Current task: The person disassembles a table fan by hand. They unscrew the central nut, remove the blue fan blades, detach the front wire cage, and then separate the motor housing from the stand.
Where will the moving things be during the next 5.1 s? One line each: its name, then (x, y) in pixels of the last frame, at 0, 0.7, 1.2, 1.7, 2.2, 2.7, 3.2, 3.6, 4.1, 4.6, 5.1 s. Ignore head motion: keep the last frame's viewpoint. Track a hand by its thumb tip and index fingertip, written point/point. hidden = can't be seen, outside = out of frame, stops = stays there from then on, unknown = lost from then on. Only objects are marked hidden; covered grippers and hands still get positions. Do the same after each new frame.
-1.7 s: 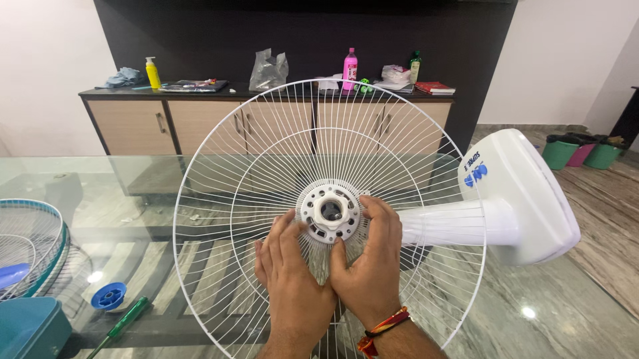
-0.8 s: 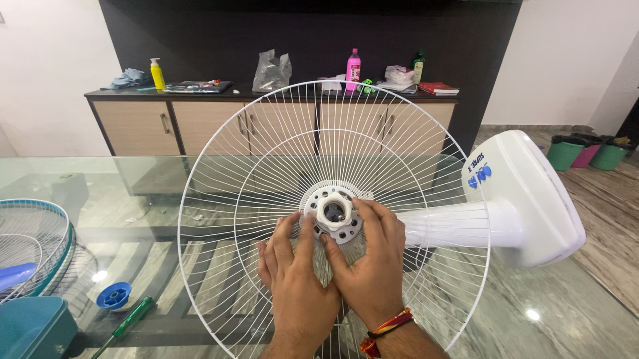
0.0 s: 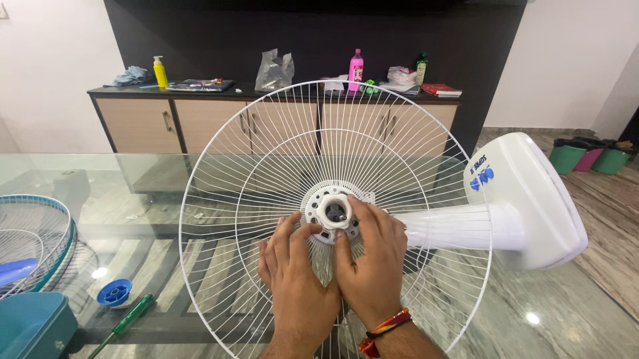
right hand: (338, 235)/(351, 199) (334, 235)/(356, 197) (334, 235)/(359, 199) (345, 235)/(363, 198) (338, 236)/(351, 199) (355, 229)/(370, 200) (350, 230)/(366, 199) (330, 238)/(355, 198) (322, 240)/(347, 205) (335, 236)/(350, 197) (326, 234)/(352, 206)

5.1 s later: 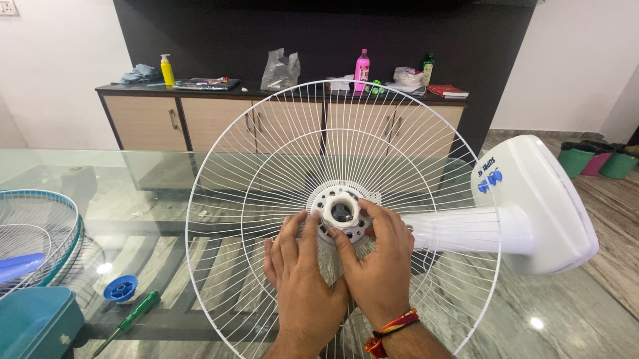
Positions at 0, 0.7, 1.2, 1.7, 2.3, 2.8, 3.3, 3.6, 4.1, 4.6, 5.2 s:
white plastic ring nut: (341, 211) (344, 219) (341, 218) (332, 233) (306, 243) (199, 273) (133, 256) (155, 247) (161, 246) (167, 244) (167, 244)
white wire fan cage: (342, 222) (342, 222) (342, 222) (346, 225) (333, 232) (343, 240) (338, 244) (340, 242) (336, 242) (329, 247) (323, 249)
white table fan body: (464, 228) (464, 228) (464, 228) (467, 233) (455, 239) (464, 254) (448, 246) (446, 245) (447, 244) (441, 242) (447, 248)
left hand: (342, 274)/(312, 215) (345, 276)/(323, 227) (356, 265)/(314, 209) (344, 254)/(313, 217) (324, 262)/(292, 230) (217, 295)/(180, 260) (141, 279)/(123, 240) (162, 266)/(138, 248) (166, 220)/(184, 222) (199, 286)/(214, 258) (184, 285)/(206, 255)
right hand: (331, 233)/(358, 205) (336, 238)/(357, 214) (357, 217)/(361, 208) (346, 238)/(345, 229) (346, 286)/(352, 239) (329, 301)/(349, 245) (326, 305)/(341, 247) (326, 305)/(341, 248) (324, 301)/(338, 247) (343, 282)/(354, 237) (362, 274)/(379, 232)

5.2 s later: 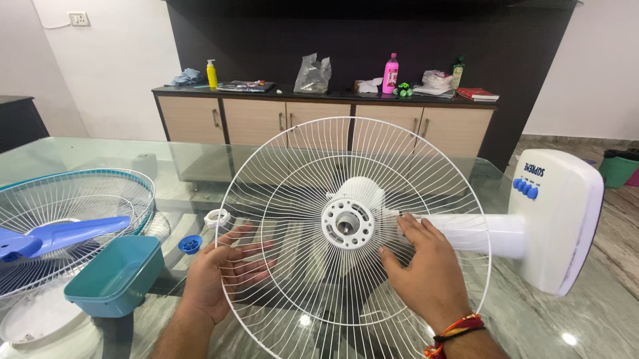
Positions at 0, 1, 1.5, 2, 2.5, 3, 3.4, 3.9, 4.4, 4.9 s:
white wire fan cage: (349, 228) (349, 222) (345, 224) (338, 211) (279, 174) (264, 168) (278, 167) (268, 170) stops
left hand: (234, 247)/(251, 227) (228, 221)/(243, 221) (236, 238)/(256, 235) (231, 229)/(253, 219) (219, 215)/(234, 210) (251, 166)/(253, 179) (257, 175)/(260, 194) (264, 201)/(254, 200) (354, 241)/(339, 216) (363, 256)/(351, 230)
right hand: (383, 252)/(400, 217) (465, 237)/(467, 217) (464, 229)/(461, 212) (470, 222)/(457, 205) (391, 253)/(412, 217) (380, 256)/(403, 219) (378, 259)/(401, 221) (376, 260)/(402, 223) (372, 257)/(391, 224) (380, 250)/(400, 225)

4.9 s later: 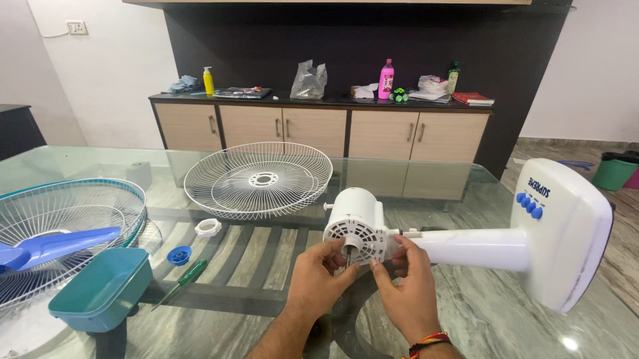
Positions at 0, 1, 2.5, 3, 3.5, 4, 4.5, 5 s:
white table fan body: (460, 247) (459, 247) (462, 257) (435, 260) (438, 260) (440, 261) (435, 258) (435, 259)
left hand: (356, 268)/(344, 242) (331, 250)/(329, 226) (342, 253)/(322, 222) (312, 250)/(290, 219) (316, 251)/(293, 219) (319, 254)/(292, 223) (311, 237)/(290, 226) (310, 228)/(305, 235)
right hand: (373, 262)/(393, 236) (379, 265)/(389, 241) (403, 260)/(416, 229) (389, 268)/(396, 228) (393, 267)/(396, 238) (393, 271)/(396, 241) (399, 271)/(404, 225) (406, 276)/(404, 239)

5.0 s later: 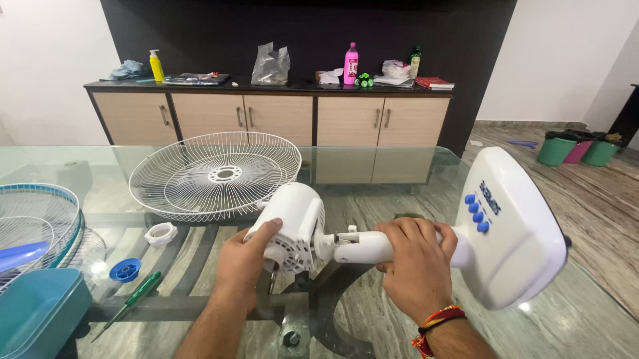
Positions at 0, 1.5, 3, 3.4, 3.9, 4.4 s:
white table fan body: (409, 246) (424, 230) (419, 214) (415, 212) stops
left hand: (275, 224)/(272, 231) (301, 284)/(266, 204) (246, 235)/(271, 250) (251, 240)/(272, 250) (263, 258)/(276, 256) (253, 247)/(259, 242)
right hand: (381, 266)/(377, 228) (392, 245)/(388, 211) (389, 241)/(392, 212) (441, 214)/(430, 215) (439, 215)/(427, 203) (442, 218)/(420, 206)

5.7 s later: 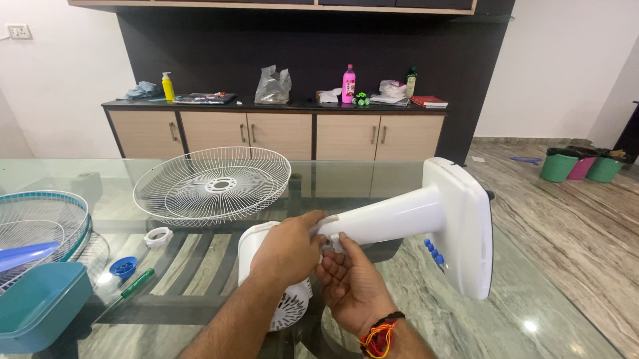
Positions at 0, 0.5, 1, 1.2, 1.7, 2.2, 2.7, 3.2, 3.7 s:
small white wing knob: (336, 242) (329, 249) (326, 253) (323, 254) (324, 255) (322, 255) (321, 253) stops
right hand: (345, 235)/(331, 254) (343, 240)/(331, 253) (332, 246)/(328, 257) (326, 254)/(334, 262) (335, 247)/(335, 257) (348, 245)/(323, 269) (354, 241)/(328, 264) (334, 251)/(331, 265) (340, 250)/(342, 256)

